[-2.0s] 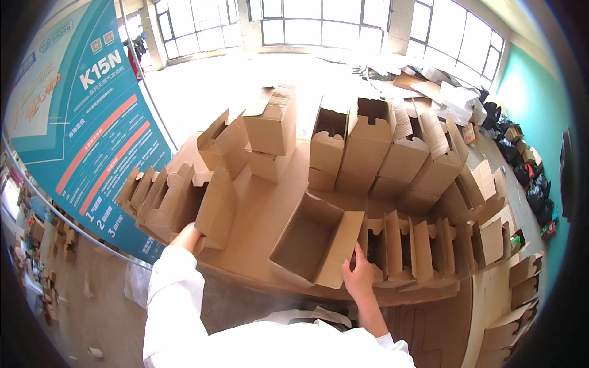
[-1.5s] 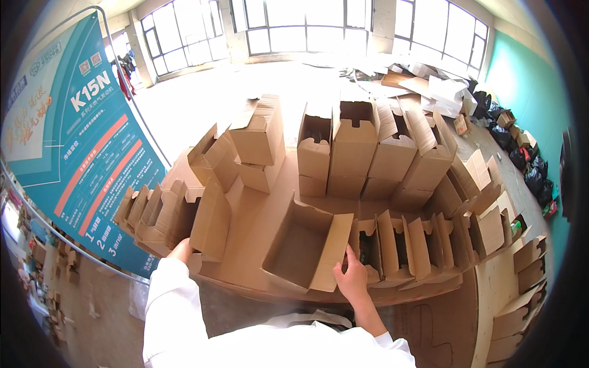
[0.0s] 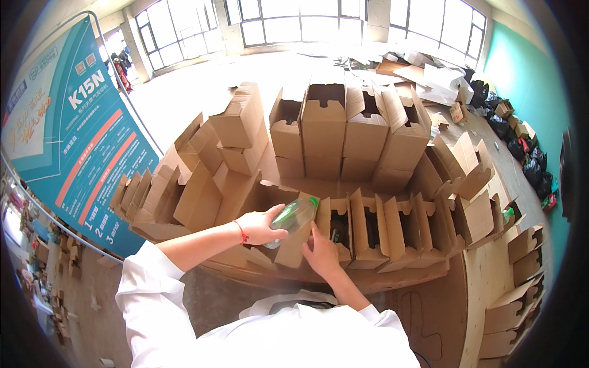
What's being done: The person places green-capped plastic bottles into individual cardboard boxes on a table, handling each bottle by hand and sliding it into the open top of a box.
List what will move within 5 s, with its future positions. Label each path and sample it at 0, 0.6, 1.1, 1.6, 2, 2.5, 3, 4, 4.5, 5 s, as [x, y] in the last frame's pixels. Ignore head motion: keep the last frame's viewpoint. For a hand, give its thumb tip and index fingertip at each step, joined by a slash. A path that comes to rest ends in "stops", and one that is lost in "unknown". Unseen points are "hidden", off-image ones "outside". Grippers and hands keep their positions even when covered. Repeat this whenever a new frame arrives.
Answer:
brown cardboard box with flaps: [274, 225] [279, 224] [280, 224] [275, 223] [269, 222] [268, 222] [292, 224] [295, 220] [294, 218] [306, 218]
brown cardboard box with flaps: [187, 202] [187, 202] [187, 202] [187, 202] [187, 202] [187, 202] [187, 202] [193, 207] [241, 217] [255, 219]
clear green-capped plastic bottle: [291, 219] [262, 230] [277, 228] [280, 230] [280, 230] hidden hidden hidden hidden hidden
left hand: [287, 237]/[281, 205] [264, 233]/[259, 218] [278, 243]/[270, 221] [272, 246]/[278, 223] [246, 244]/[244, 212] [260, 219]/[260, 197] [276, 230]/[274, 222] [199, 220]/[193, 220] [256, 240]/[255, 241] [144, 202]/[148, 198]
right hand: [301, 245]/[313, 223] [294, 248]/[299, 230] [295, 249]/[298, 234] [299, 249]/[303, 234] [281, 247]/[289, 225] [262, 264]/[259, 238] [276, 264]/[285, 239] [286, 262]/[280, 240] [264, 257]/[264, 231] [274, 236]/[275, 233]

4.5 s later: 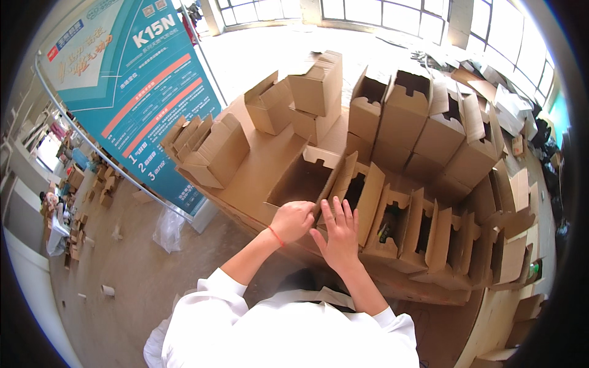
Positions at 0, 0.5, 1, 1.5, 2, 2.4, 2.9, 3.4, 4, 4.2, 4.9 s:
brown cardboard box with flaps: [304, 184] [309, 186] [317, 190] [317, 189] [317, 190] [314, 187] [320, 195] [318, 187] [317, 183] [311, 185] [309, 176]
clear green-capped plastic bottle: hidden hidden hidden hidden hidden [207, 151] [277, 173] [310, 181] [323, 193] hidden hidden
left hand: [313, 212]/[311, 212] [203, 146]/[208, 142] [210, 162]/[214, 167] [208, 162]/[211, 167] [224, 155]/[224, 161] [200, 149]/[209, 155] [236, 184]/[265, 179] [307, 182]/[305, 192] [326, 203]/[313, 196] [318, 213]/[314, 191] [295, 210]/[300, 186]
right hand: [315, 231]/[325, 205] [332, 213]/[334, 210] [346, 218]/[343, 215] [344, 218]/[342, 213] [345, 219]/[343, 214] [342, 215]/[340, 211] [340, 215]/[340, 210] [335, 215]/[335, 209] [331, 216]/[333, 207] [327, 217]/[330, 208] [298, 215]/[305, 192]

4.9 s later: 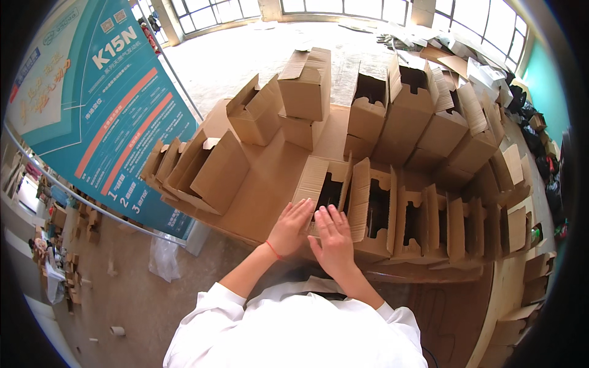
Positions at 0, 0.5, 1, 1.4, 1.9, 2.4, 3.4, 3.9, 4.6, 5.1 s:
brown cardboard box with flaps: [209, 173] [209, 173] [209, 173] [206, 172] [271, 194] [278, 197] stops
narrow brown cardboard box: [172, 165] [172, 165] [172, 165] [172, 165] [172, 165] [172, 165] [191, 176] [189, 178] stops
left hand: [308, 228]/[311, 203] [300, 216]/[291, 197] [305, 220]/[298, 203] [212, 185]/[200, 180] [294, 216]/[284, 220] [229, 186]/[233, 177] [198, 180]/[200, 189] [189, 182]/[190, 190] [205, 208]/[203, 205] [205, 201]/[201, 204]
right hand: [316, 235]/[321, 211] [310, 241]/[311, 222] [310, 240]/[310, 216] [308, 240]/[309, 216] [311, 229]/[310, 201] [311, 218]/[303, 201] [316, 226]/[307, 204] [316, 224]/[306, 203] stops

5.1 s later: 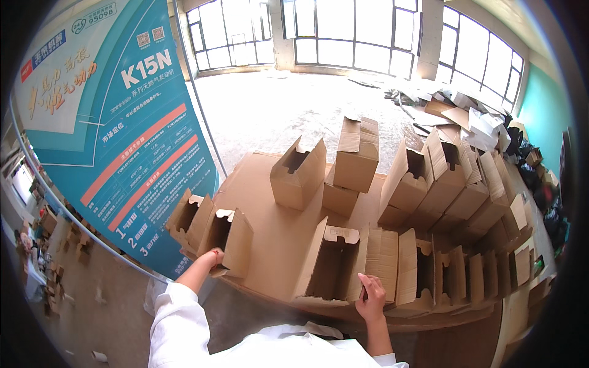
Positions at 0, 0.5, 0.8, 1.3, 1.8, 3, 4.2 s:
clear green-capped plastic bottle: hidden [212, 240] [276, 264] [329, 269] [336, 269] hidden hidden
left hand: [230, 258]/[224, 260] [195, 236]/[206, 233] [233, 274]/[256, 252] [326, 278]/[317, 253] [342, 274]/[318, 258] [309, 287]/[312, 258] [295, 274]/[292, 263]
right hand: [366, 289]/[362, 274] [363, 288]/[360, 274] [363, 288]/[360, 275] [359, 288]/[358, 273] [353, 292]/[354, 277] [345, 296]/[348, 276] [338, 297]/[347, 279]

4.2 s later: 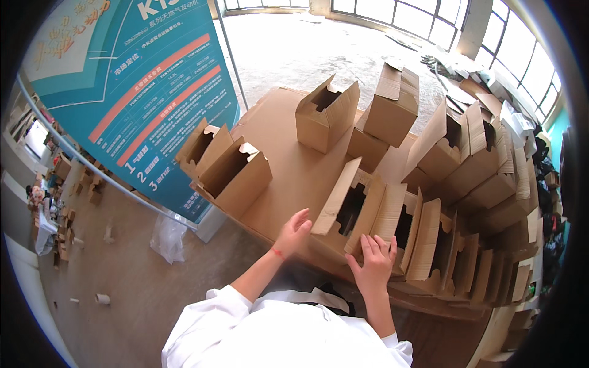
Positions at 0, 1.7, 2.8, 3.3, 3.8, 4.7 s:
narrow brown cardboard box: [235, 176] [235, 176] [235, 176] [285, 193] [301, 203] [301, 203]
narrow brown cardboard box: [202, 150] [202, 150] [202, 150] [202, 150] [208, 160] [217, 156]
left hand: [308, 222]/[306, 209] [324, 147]/[320, 123] [267, 203]/[263, 180] [287, 219]/[282, 220] [202, 164]/[203, 161] [214, 163]/[212, 159]
right hand: [349, 256]/[363, 238] [327, 232]/[342, 216] [307, 225]/[317, 202] [313, 228]/[331, 207] stops

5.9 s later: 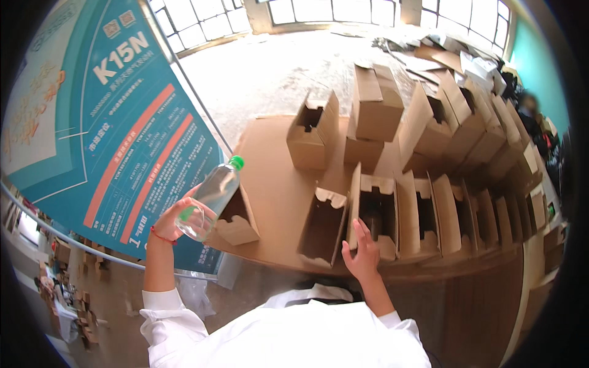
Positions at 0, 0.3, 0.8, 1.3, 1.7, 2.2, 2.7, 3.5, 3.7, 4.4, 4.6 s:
narrow brown cardboard box: [233, 218] [233, 218] [233, 218] [233, 218] [233, 218] [233, 218] [233, 218] [233, 218] [233, 218] [248, 153] [269, 131]
clear green-capped plastic bottle: [211, 198] [308, 243] [312, 235] [326, 241] [333, 241] [334, 243] [316, 243] [324, 234] stops
left hand: [186, 199]/[205, 186] [298, 232]/[304, 218] [322, 227]/[304, 214] [327, 241]/[317, 226] [325, 255]/[331, 225] [324, 256]/[334, 228] [325, 240]/[318, 232] [326, 225]/[329, 212] [220, 213]/[195, 203] [235, 165]/[234, 166] [255, 140]/[253, 139]

